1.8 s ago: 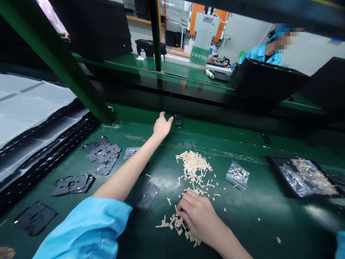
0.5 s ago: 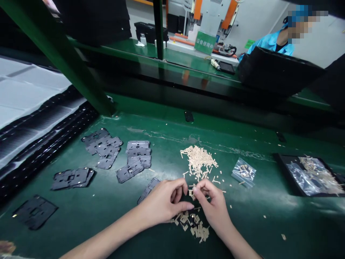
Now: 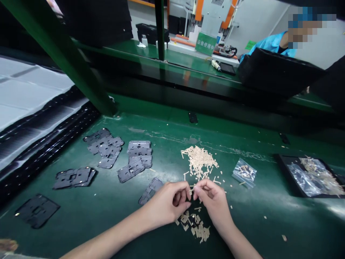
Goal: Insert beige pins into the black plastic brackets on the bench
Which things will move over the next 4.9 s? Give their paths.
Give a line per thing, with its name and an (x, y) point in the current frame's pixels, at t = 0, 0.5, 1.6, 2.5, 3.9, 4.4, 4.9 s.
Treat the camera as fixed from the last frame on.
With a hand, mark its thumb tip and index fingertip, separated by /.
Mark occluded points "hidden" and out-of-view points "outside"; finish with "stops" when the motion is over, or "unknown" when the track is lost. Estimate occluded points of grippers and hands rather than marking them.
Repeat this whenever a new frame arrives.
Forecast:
black plastic bracket: (150, 191) (150, 191) (150, 191) (150, 191) (195, 192) (194, 196) (194, 197)
small beige pin strip: (192, 189) (190, 189) (191, 189) (189, 199) (201, 185) stops
left hand: (187, 204)/(189, 204) (189, 193)/(190, 199) (186, 194)/(190, 199) (189, 200)/(182, 202) (196, 184)/(192, 184) (196, 191)/(191, 191) (195, 192)/(191, 191)
right hand: (195, 186)/(195, 193) (194, 191)/(191, 192) (196, 194)/(190, 192) (195, 202)/(190, 201) (202, 187)/(202, 189) (202, 190)/(203, 193) (201, 190)/(202, 193)

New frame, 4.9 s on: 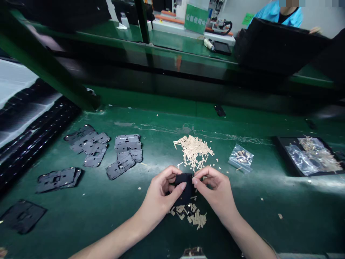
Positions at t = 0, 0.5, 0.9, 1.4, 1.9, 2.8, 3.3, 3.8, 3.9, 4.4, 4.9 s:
black plastic bracket: (184, 189) (184, 189) (184, 191) (184, 193) (188, 191) (178, 159) (170, 101) stops
left hand: (187, 183)/(184, 182) (187, 183)/(184, 182) (188, 183)/(184, 183) (188, 183)/(184, 179) (194, 192)/(191, 177) (174, 166)/(181, 155) (166, 103)/(166, 104) (180, 167)/(182, 169) (180, 170)/(184, 172) stops
right hand: (194, 179)/(195, 182) (193, 179)/(195, 182) (194, 179)/(195, 181) (197, 173)/(194, 174) (193, 188)/(198, 185) (190, 178)/(189, 183) (183, 193)/(179, 196) (186, 191)/(187, 194) (187, 190)/(186, 191) (183, 196)/(180, 197) (182, 201)/(180, 202)

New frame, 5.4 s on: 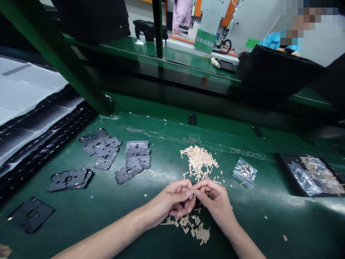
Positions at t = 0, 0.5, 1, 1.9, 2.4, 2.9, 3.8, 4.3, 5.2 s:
black plastic bracket: (129, 172) (129, 172) (129, 172) (129, 172) (129, 172) (129, 172) (187, 183) (192, 190) (193, 197)
small beige pin strip: (194, 192) (194, 187) (195, 188) (195, 188) (188, 205) (195, 204) (203, 196) (203, 187) (203, 189)
left hand: (196, 189)/(192, 198) (194, 191)/(194, 203) (194, 196)/(192, 205) (194, 196)/(188, 201) (184, 205)/(182, 205) (185, 194)/(183, 200) (189, 186)/(187, 188) (197, 187)/(194, 186) (197, 195)/(195, 195)
right hand: (195, 190)/(194, 191) (199, 188)/(198, 189) (202, 190)/(197, 191) (205, 186)/(200, 184) (198, 206)/(192, 208) (199, 204)/(197, 207) (205, 196)/(206, 200) (205, 186)/(207, 189) (203, 189)/(206, 193)

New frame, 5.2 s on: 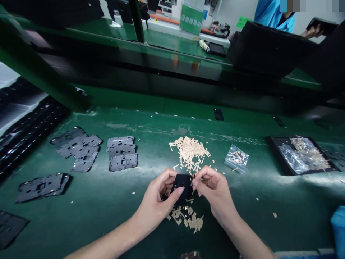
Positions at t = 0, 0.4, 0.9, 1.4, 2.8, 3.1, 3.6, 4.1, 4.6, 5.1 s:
black plastic bracket: (182, 189) (182, 190) (181, 190) (180, 189) (173, 195) (170, 171) (167, 101) stops
left hand: (185, 187)/(183, 187) (186, 188)/(183, 187) (185, 188)/(181, 186) (184, 186)/(180, 182) (179, 191)/(192, 172) (171, 168)/(177, 165) (167, 102)/(165, 107) (166, 159)/(167, 163) (179, 176)/(178, 192) (179, 184)/(181, 189)
right hand: (192, 180)/(195, 184) (192, 180)/(196, 183) (191, 180)/(195, 184) (197, 173)/(193, 176) (186, 194)/(191, 195) (188, 184)/(188, 190) (185, 186)/(181, 190) (171, 202)/(169, 204) (184, 186)/(180, 187) (187, 184)/(181, 182)

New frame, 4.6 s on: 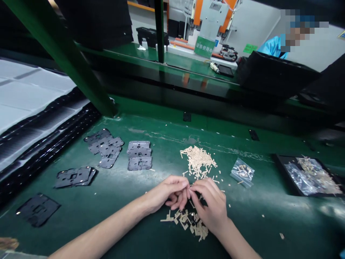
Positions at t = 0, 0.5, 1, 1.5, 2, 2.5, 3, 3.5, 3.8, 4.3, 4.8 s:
black plastic bracket: (140, 164) (140, 164) (140, 164) (140, 164) (140, 164) (140, 164) (140, 164) (142, 157) (172, 172) (190, 194) (190, 194)
small beige pin strip: (190, 187) (190, 185) (194, 185) (189, 186) (190, 183) (189, 195) (194, 191) (193, 190) (199, 190) (199, 182) (199, 184)
left hand: (190, 180)/(188, 196) (190, 188)/(191, 194) (190, 187)/(190, 194) (188, 189)/(191, 194) (189, 183)/(187, 190) (188, 195)/(184, 198) (176, 182)/(178, 183) (136, 162)/(137, 159) (175, 172)/(171, 170) (196, 191)/(191, 188) (195, 191)/(190, 187)
right hand: (194, 191)/(190, 191) (197, 189)/(192, 186) (202, 184)/(197, 182) (195, 190)/(190, 188) (211, 176)/(204, 171) (195, 197)/(190, 198) (198, 194)/(194, 196) (198, 192)/(195, 195) (201, 192)/(201, 196) (200, 186)/(200, 189) (200, 187)/(201, 190)

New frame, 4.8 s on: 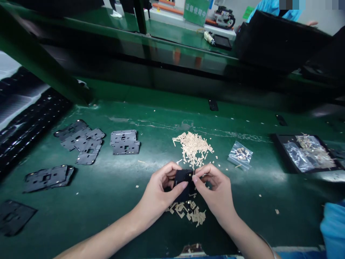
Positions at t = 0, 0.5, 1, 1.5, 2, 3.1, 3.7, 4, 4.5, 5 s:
black plastic bracket: (184, 184) (183, 185) (183, 185) (183, 186) (183, 186) (186, 185) (179, 181) (183, 169) (179, 100) (179, 100)
left hand: (188, 182)/(184, 178) (187, 182)/(182, 180) (187, 182)/(183, 180) (187, 182)/(182, 181) (187, 183)/(182, 181) (193, 191)/(190, 166) (181, 183)/(193, 168) (180, 176)/(189, 167) (175, 93)/(175, 98) (180, 171)/(183, 173)
right hand: (195, 176)/(196, 179) (194, 177)/(196, 180) (193, 176)/(196, 179) (193, 176)/(195, 179) (193, 175)/(195, 179) (191, 184)/(195, 186) (189, 189)/(193, 188) (193, 173)/(192, 182) (183, 187)/(184, 191) (184, 203)/(183, 200)

